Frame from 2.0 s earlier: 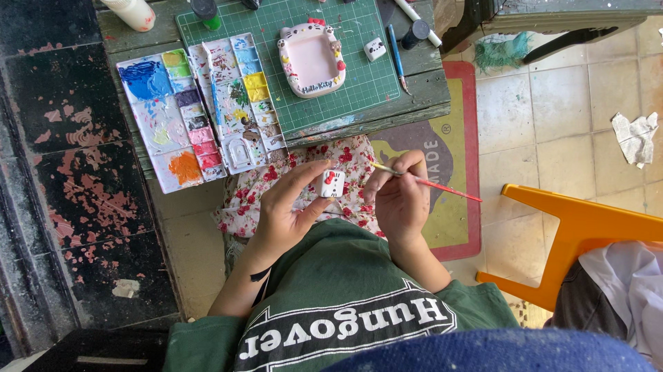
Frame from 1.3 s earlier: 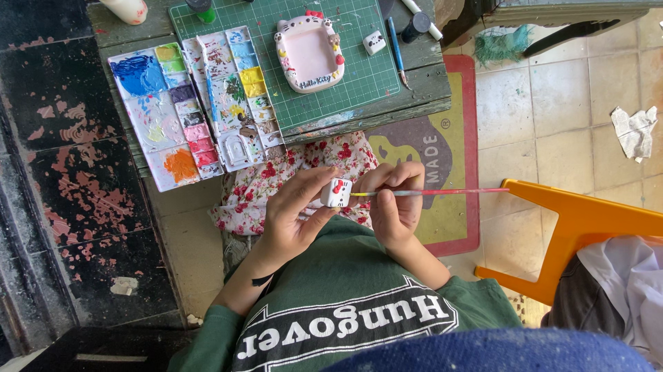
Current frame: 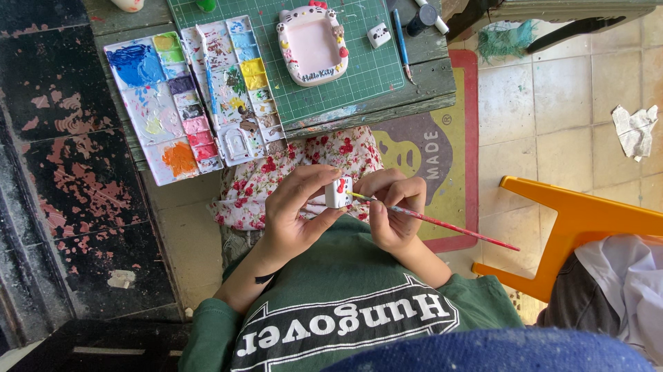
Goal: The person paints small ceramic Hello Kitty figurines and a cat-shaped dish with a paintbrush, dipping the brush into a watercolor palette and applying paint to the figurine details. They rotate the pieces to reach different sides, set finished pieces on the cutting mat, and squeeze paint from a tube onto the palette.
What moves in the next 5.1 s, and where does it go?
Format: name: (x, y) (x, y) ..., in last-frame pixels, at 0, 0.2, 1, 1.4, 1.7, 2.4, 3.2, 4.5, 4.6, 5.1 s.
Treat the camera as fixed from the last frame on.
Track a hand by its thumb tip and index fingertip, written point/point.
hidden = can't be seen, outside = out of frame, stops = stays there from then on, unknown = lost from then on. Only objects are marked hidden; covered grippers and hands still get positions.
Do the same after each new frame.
thin red paintbrush: (434, 221) (434, 220) (435, 210) (435, 196) (435, 194) (434, 195) (438, 175) (419, 162) stops
left hand: (346, 208)/(336, 172) (346, 207)/(336, 173) (345, 207)/(337, 172) (346, 206)/(340, 172) (347, 207)/(339, 172) (346, 207)/(339, 173) (324, 198)/(333, 172) (312, 185)/(338, 188) stops
right hand: (374, 199)/(391, 197) (374, 200)/(391, 197) (381, 197)/(396, 192) (384, 193)/(398, 188) (382, 192)/(396, 188) (381, 191)/(395, 187) (393, 187)/(403, 177) (368, 182)/(376, 175) stops

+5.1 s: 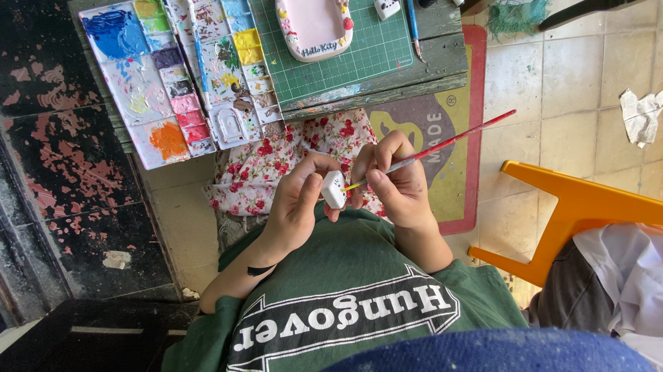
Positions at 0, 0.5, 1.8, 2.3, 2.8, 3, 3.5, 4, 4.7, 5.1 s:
thin red paintbrush: (430, 151) (428, 147) (441, 160) (437, 166) (433, 165) (431, 164) (430, 163) (431, 162) (426, 157) (455, 131)
white Hello Kitty cube figurine with red bow: (334, 189) (334, 189) (345, 177) (343, 185) (341, 185) (340, 184) (340, 183) (340, 183) (339, 183) (332, 152)
left hand: (314, 175)/(340, 179) (312, 177)/(340, 179) (347, 195)/(330, 169) (354, 197)/(327, 187) (350, 194)/(327, 191) (349, 194)/(326, 191) (349, 193)/(326, 190) (350, 193)/(326, 189) (352, 193)/(323, 186) (327, 170)/(316, 135)
right hand: (372, 171)/(384, 163) (378, 169)/(386, 159) (394, 167)/(404, 161) (390, 172)/(401, 168) (383, 171)/(394, 166) (382, 170)/(394, 166) (380, 170)/(392, 164) (379, 170)/(392, 164) (387, 163)/(395, 161) (427, 125)/(429, 126)

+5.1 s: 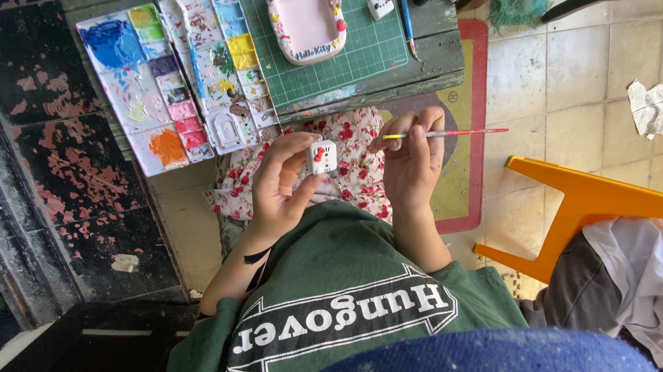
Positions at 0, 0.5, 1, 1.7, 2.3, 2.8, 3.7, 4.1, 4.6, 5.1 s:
thin red paintbrush: (445, 133) (460, 58) (430, 38) (412, 55) (406, 55) (407, 56) (408, 55) (414, 47) (463, 23) (468, 21)
white Hello Kitty cube figurine with red bow: (323, 157) (314, 88) (326, 81) (329, 108) (330, 111) (331, 110) (331, 112) (327, 106) (317, 62) (335, 56)
left hand: (318, 175)/(306, 142) (322, 90)/(320, 39) (330, 64)/(330, 24) (325, 89)/(321, 39) (326, 90)/(320, 41) (328, 89)/(321, 39) (327, 90)/(322, 43) (325, 87)/(320, 48) (317, 46)/(316, 3) (346, 34)/outside
right hand: (417, 128)/(420, 129) (425, 48)/(431, 49) (393, 42)/(398, 43) (365, 66)/(375, 65) (364, 66)/(372, 66) (364, 68)/(373, 68) (364, 67)/(373, 67) (387, 52)/(391, 56) (430, 5)/(435, 10) (432, 8)/(438, 9)

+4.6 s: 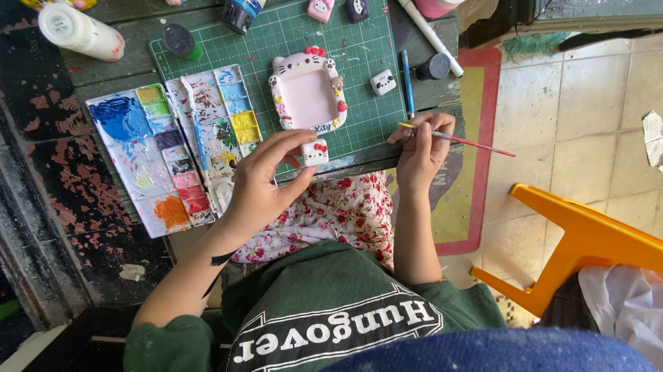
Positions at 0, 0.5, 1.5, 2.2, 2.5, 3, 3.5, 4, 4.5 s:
thin red paintbrush: (457, 139) (462, 137) (429, 181) (471, 140) (473, 138) (470, 138) (470, 140) (442, 191) (401, 213)
white Hello Kitty cube figurine with red bow: (315, 153) (331, 152) (331, 171) (372, 55) stops
pink character cube figurine: (320, 9) (320, 9) (320, 9) (320, 9) (320, 9) (322, 5) (321, 3) (349, 178) (324, 202)
left hand: (311, 171)/(311, 138) (340, 162)/(328, 139) (342, 186)/(314, 167) (382, 66)/(391, 25) (377, 59)/(393, 21) (340, 7)/outside (341, 9)/outside (367, 184)/(350, 166) (323, 209)/(300, 197)
right hand: (426, 118)/(431, 121) (428, 120)/(434, 120) (397, 172)/(403, 172) (442, 112)/(446, 115) (443, 113)/(447, 116) (438, 116)/(442, 119) (437, 116)/(442, 119) (409, 184)/(412, 182) (360, 209)/(370, 205)

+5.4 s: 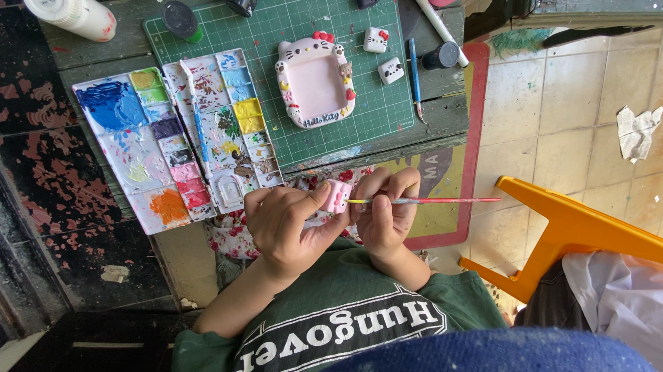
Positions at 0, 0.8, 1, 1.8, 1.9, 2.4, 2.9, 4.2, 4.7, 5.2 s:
thin red paintbrush: (424, 200) (426, 200) (424, 200) (424, 201) (424, 201) (441, 183) (438, 178) (429, 181) stops
pink character cube figurine: (337, 196) (339, 198) (339, 199) (340, 199) (340, 199) (333, 197) (337, 215) stops
left hand: (344, 199)/(326, 188) (348, 199)/(327, 190) (349, 201)/(328, 189) (351, 201)/(328, 189) (351, 201)/(328, 189) (338, 214)/(331, 170) (329, 229)/(340, 188) (328, 217)/(335, 193) stops
right hand: (380, 197)/(390, 193) (381, 197)/(391, 194) (381, 197)/(391, 194) (384, 198)/(394, 195) (383, 198)/(393, 194) (407, 185)/(411, 180) (388, 200)/(398, 188) (378, 197)/(388, 189) stops

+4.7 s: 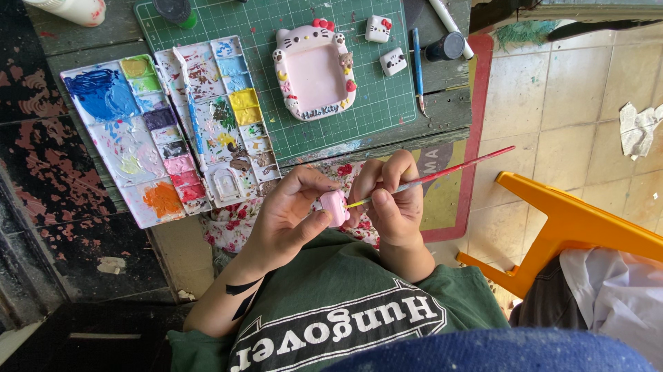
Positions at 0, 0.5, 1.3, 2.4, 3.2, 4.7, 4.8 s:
thin red paintbrush: (431, 177) (429, 176) (429, 176) (423, 161) (436, 187) (432, 182) (432, 182)
pink character cube figurine: (334, 209) (333, 208) (334, 207) (338, 201) (345, 183) (344, 192) (344, 192)
left hand: (328, 213)/(332, 190) (328, 214)/(333, 189) (329, 214)/(333, 188) (332, 215)/(332, 180) (344, 200)/(332, 176) (350, 205)/(332, 188) (349, 205)/(331, 188)
right hand: (378, 193)/(388, 184) (378, 191)/(388, 183) (378, 192)/(388, 183) (397, 168)/(399, 165) (392, 188)/(403, 181) (387, 189)/(396, 181) (387, 188)/(396, 180)

